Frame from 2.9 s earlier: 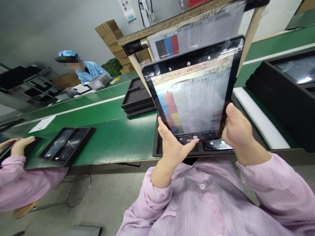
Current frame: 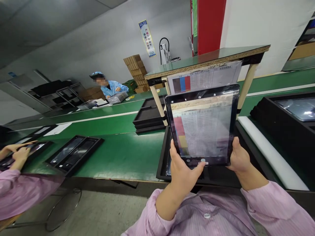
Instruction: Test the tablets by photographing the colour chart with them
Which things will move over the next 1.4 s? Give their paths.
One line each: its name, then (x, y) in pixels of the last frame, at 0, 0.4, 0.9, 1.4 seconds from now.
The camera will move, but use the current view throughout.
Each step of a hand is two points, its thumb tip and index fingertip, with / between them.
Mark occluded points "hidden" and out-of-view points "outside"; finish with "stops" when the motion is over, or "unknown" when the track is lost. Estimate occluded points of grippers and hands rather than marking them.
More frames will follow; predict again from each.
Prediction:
black tablet with white label: (203, 127) (203, 127) (197, 146) (212, 154)
left hand: (187, 161)/(158, 142) (192, 163)/(157, 143) (156, 151)/(157, 141) (171, 149)/(173, 142)
right hand: (223, 137)/(197, 144) (222, 137)/(196, 145) (225, 152)/(214, 126) (226, 140)/(223, 116)

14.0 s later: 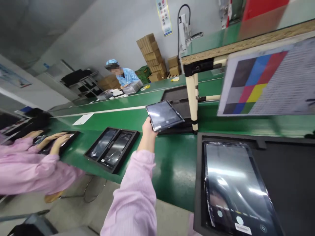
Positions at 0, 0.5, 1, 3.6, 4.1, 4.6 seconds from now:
black tablet with white label: (235, 187) (235, 187) (248, 186) hidden outside outside
black tablet with white label: (164, 115) (177, 114) stops
black two-slot foam tray: (266, 184) (266, 184) (307, 202) outside outside outside
left hand: (139, 115)/(143, 116) (165, 143)/(164, 142) (189, 190)/(181, 162) outside (262, 27)/(264, 5) outside/(229, 173)

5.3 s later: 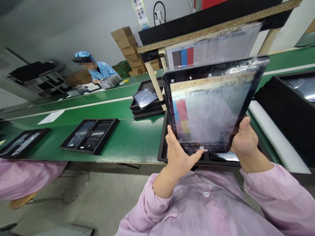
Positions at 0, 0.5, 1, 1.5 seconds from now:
black tablet with white label: (209, 107) (210, 107) (208, 111) (207, 128)
left hand: (191, 150)/(156, 126) (195, 151)/(154, 129) (163, 146)/(158, 128) (162, 141)/(160, 132)
right hand: (225, 114)/(204, 113) (233, 116)/(206, 118) (233, 117)/(202, 113) (228, 121)/(239, 85)

